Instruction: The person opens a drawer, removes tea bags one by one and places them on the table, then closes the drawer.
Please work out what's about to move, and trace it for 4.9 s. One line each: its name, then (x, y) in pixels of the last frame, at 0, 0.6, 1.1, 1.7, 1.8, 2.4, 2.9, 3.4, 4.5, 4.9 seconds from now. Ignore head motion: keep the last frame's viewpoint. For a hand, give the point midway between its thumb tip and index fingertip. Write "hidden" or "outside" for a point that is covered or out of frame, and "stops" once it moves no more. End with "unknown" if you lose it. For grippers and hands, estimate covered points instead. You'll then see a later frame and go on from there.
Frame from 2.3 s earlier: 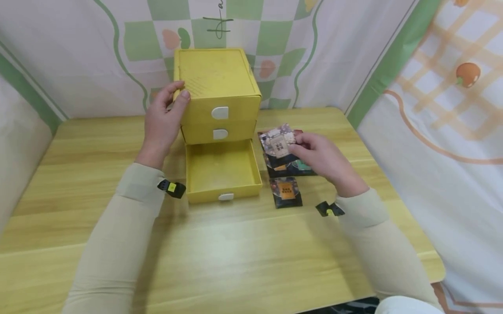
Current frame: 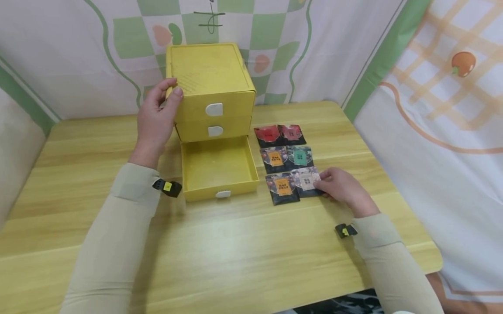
right hand: (328, 182) (323, 160) (315, 157) (304, 148) (297, 146) (244, 176) (232, 200) (233, 200) (234, 191) (236, 185)

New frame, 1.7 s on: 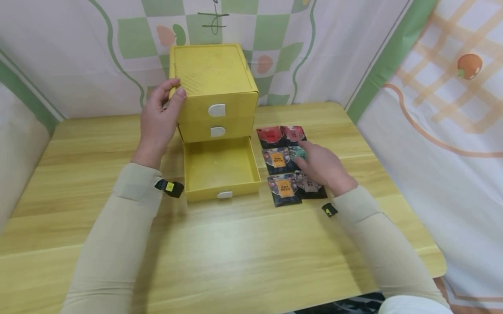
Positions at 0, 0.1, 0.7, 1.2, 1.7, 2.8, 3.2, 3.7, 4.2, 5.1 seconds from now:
yellow drawer with white handle: (221, 174) (221, 174) (221, 174) (221, 174) (221, 174) (220, 173) (219, 169) (219, 163) (218, 157) (216, 149)
right hand: (307, 149) (299, 147) (246, 177) (234, 201) (235, 201) (236, 192) (238, 186) (238, 175) (238, 162) (236, 149)

